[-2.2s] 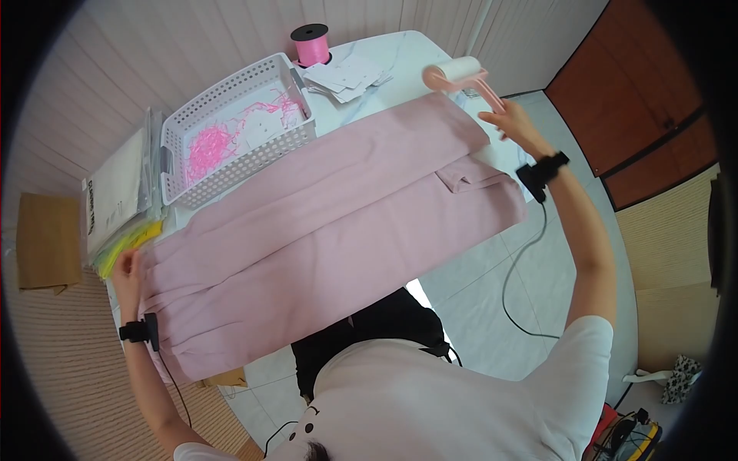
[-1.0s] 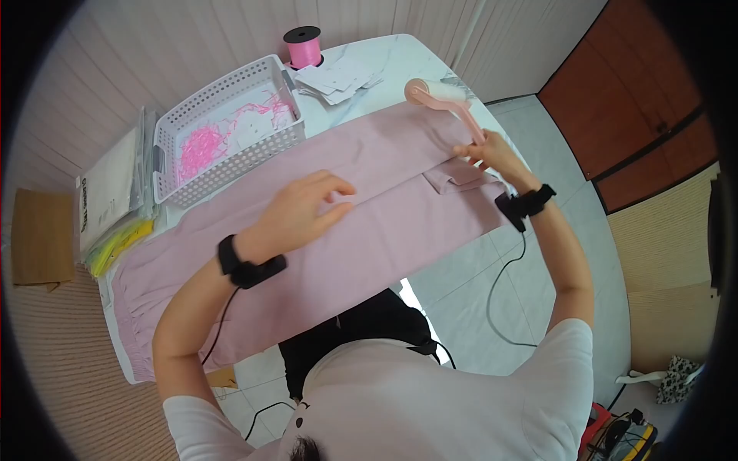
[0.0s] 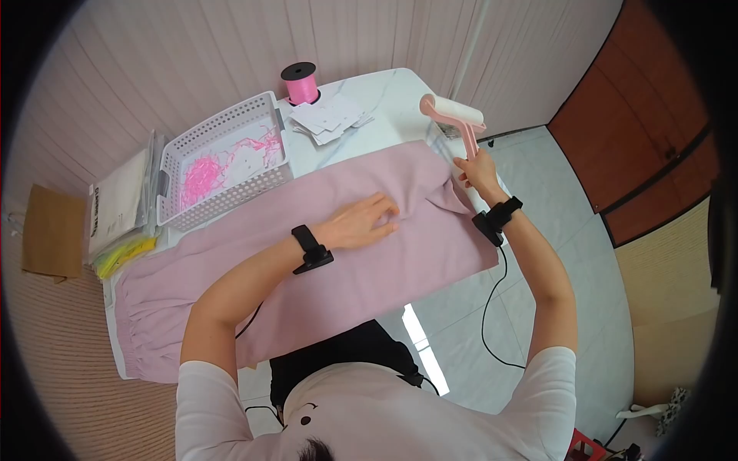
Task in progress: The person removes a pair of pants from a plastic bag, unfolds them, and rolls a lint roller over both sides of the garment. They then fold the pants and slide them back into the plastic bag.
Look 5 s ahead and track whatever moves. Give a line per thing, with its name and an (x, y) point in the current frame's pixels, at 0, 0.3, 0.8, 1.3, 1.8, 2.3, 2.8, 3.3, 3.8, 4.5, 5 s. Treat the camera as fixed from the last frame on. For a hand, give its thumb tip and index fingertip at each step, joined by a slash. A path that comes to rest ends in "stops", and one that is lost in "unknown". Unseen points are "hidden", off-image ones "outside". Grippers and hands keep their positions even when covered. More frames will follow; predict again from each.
pink pants: (317, 267) (310, 260) (307, 261) (294, 263) (242, 295) (241, 291) (217, 307) (232, 307) (229, 329) (227, 280) (252, 259)
pink lint roller: (455, 116) (409, 114) (447, 96) (473, 173) (413, 195) (449, 157) (507, 165) (495, 186) (555, 189) (450, 98) (195, 289)
left hand: (389, 217)/(390, 205) (346, 185)/(338, 159) (335, 173)/(330, 160) (333, 312)/(351, 297) (120, 297)/(113, 271) (129, 288)/(122, 271) (129, 375)/(125, 370) (134, 380)/(146, 375) (117, 385)/(122, 375) (110, 285)/(99, 283) (126, 303)/(122, 305)
right hand: (455, 160)/(466, 162) (421, 159)/(436, 152) (444, 160)/(451, 149) (467, 233)/(475, 226) (427, 247)/(443, 233) (460, 214)/(465, 210) (490, 218)/(492, 217) (485, 233)/(496, 235) (517, 226)/(521, 229) (446, 134)/(452, 147) (218, 293)/(218, 273)

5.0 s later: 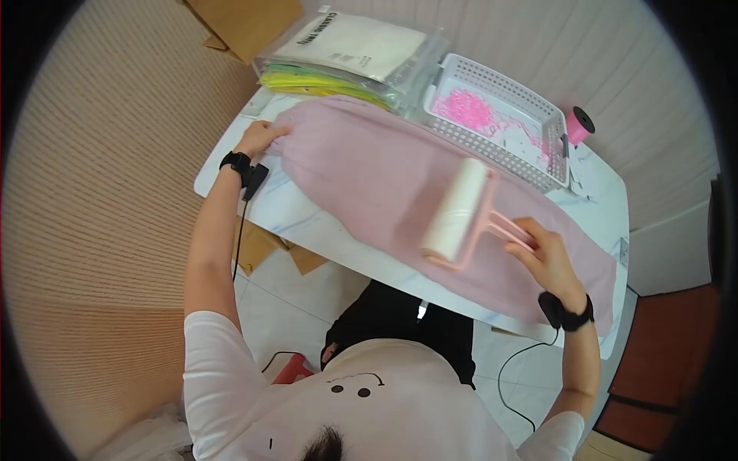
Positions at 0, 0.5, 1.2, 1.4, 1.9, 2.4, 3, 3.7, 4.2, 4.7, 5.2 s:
pink pants: (421, 202) (409, 214) (431, 224) (440, 235) (439, 235) (445, 242) (438, 235) (480, 238) (463, 232) (485, 156) (453, 233)
pink lint roller: (467, 216) (285, 157) (573, 293) (582, 301) (544, 259) (619, 321) (551, 244) (617, 239) (624, 236) (687, 279) (663, 321)
left hand: (290, 132)/(271, 128) (264, 145)/(245, 135) (261, 146)/(251, 134) (259, 146)/(247, 134) (254, 145)/(243, 136) (254, 145)/(241, 137) (256, 148)/(241, 140) (282, 137)/(265, 127) (277, 144)/(266, 124) (209, 105)/(210, 89) (245, 163)/(238, 166)
right hand: (507, 247)/(511, 230) (314, 164)/(325, 152) (593, 313)/(601, 306) (601, 326)/(610, 320) (568, 275)/(573, 267) (628, 341)/(634, 342) (575, 264)/(580, 260) (603, 272)/(612, 277) (609, 275)/(614, 274) (654, 283)/(658, 277) (630, 328)/(631, 322)

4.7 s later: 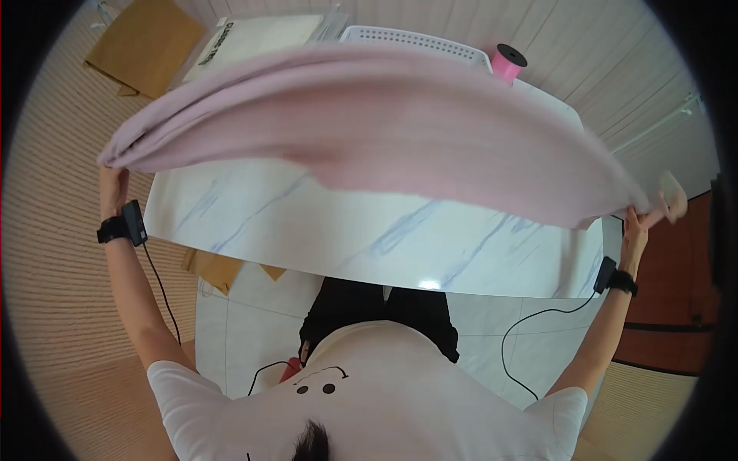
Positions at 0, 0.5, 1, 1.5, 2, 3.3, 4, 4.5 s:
pink pants: (375, 121) (375, 208) (360, 218) (345, 210) (343, 212) (402, 227) (457, 234) (464, 228)
pink lint roller: (669, 199) (651, 247) (629, 234) (293, 180) (247, 192) (580, 240) (595, 193) (628, 193)
left hand: (127, 154)/(126, 139) (172, 196)/(166, 201) (188, 190)/(182, 183) (188, 189)/(184, 176) (186, 190)/(183, 175) (177, 190)/(178, 175) stops
right hand: (631, 209)/(634, 202) (616, 261)/(616, 253) (609, 271)/(616, 265) (343, 193)/(348, 171) (282, 196)/(290, 180) (597, 259)/(601, 255) (590, 228)/(599, 230) (607, 225)/(610, 227)

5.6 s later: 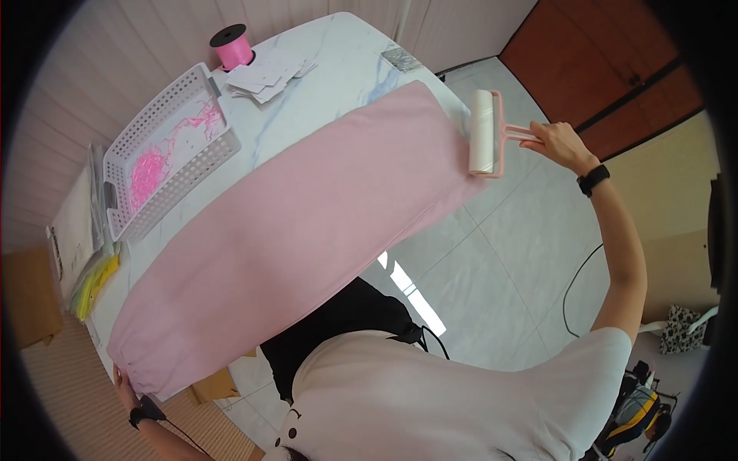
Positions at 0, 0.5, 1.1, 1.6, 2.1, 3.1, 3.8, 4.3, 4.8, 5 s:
pink pants: (288, 236) (276, 250) (274, 256) (260, 265) (230, 276) (241, 275) (218, 293) (201, 303) (198, 301) (186, 316)
pink lint roller: (490, 134) (373, 181) (333, 36) (331, 39) stops
left hand: (123, 369)/(116, 358) (124, 370)/(117, 360) (122, 370)/(120, 362) (122, 370)/(120, 362) (123, 366)/(119, 365) (96, 358)/(104, 355) (122, 360)/(110, 363) (122, 368)/(119, 373) (121, 367)/(114, 367) (110, 366)/(101, 363)
right hand: (523, 145)/(540, 138) (418, 175)/(432, 155) (355, 51)/(356, 41) (339, 55)/(360, 60) (417, 86)/(432, 85) (476, 117)/(490, 125) (463, 143)/(476, 140) (465, 141)/(477, 151) (465, 147)/(473, 150) (451, 129)/(446, 127)

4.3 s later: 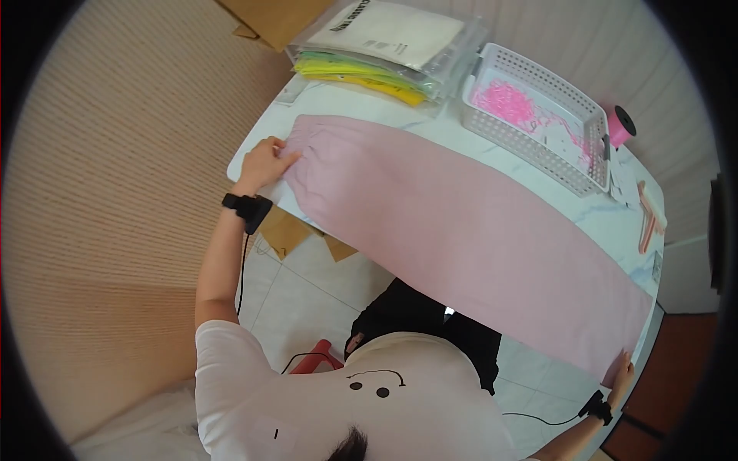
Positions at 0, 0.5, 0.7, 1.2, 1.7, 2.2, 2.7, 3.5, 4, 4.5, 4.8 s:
pink pants: (455, 230) (459, 228) (469, 236) (457, 247) (448, 231) (441, 223) (426, 218) (424, 219) (425, 218) (435, 228) (432, 225)
left hand: (298, 150)/(281, 145) (288, 145)/(278, 134) (298, 135)/(288, 119) (430, 147)/(457, 184) (411, 233)/(432, 185) (386, 181)/(397, 182) (355, 186)/(360, 189) (380, 182)/(371, 142) (368, 154)/(369, 157) (351, 179)/(352, 173) (338, 188)/(337, 174)
right hand: (628, 353)/(621, 363) (626, 356)/(622, 361) (644, 347)/(640, 340) (464, 213)/(461, 199) (546, 245)/(547, 218) (508, 162)/(509, 163) (523, 185)/(537, 181) (557, 211)/(556, 210) (552, 200)/(563, 212) (561, 209)/(560, 215) (566, 242)/(571, 238)

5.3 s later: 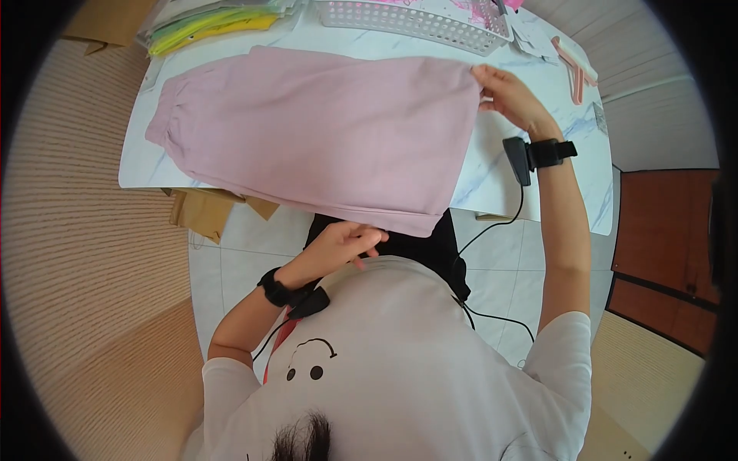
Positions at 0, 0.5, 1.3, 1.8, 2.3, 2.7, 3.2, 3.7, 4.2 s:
pink pants: (323, 136) (328, 134) (330, 130) (294, 100) (153, 2) (107, 27) hidden (321, 138) (375, 148)
left hand: (376, 232)/(383, 232) (380, 225)/(391, 232) (429, 220)/(429, 210) (279, 144)/(329, 132) unknown
right hand: (475, 70)/(465, 80) (438, 228)/(445, 217) (494, 101)/(498, 89) (479, 21)/(464, 22) unknown

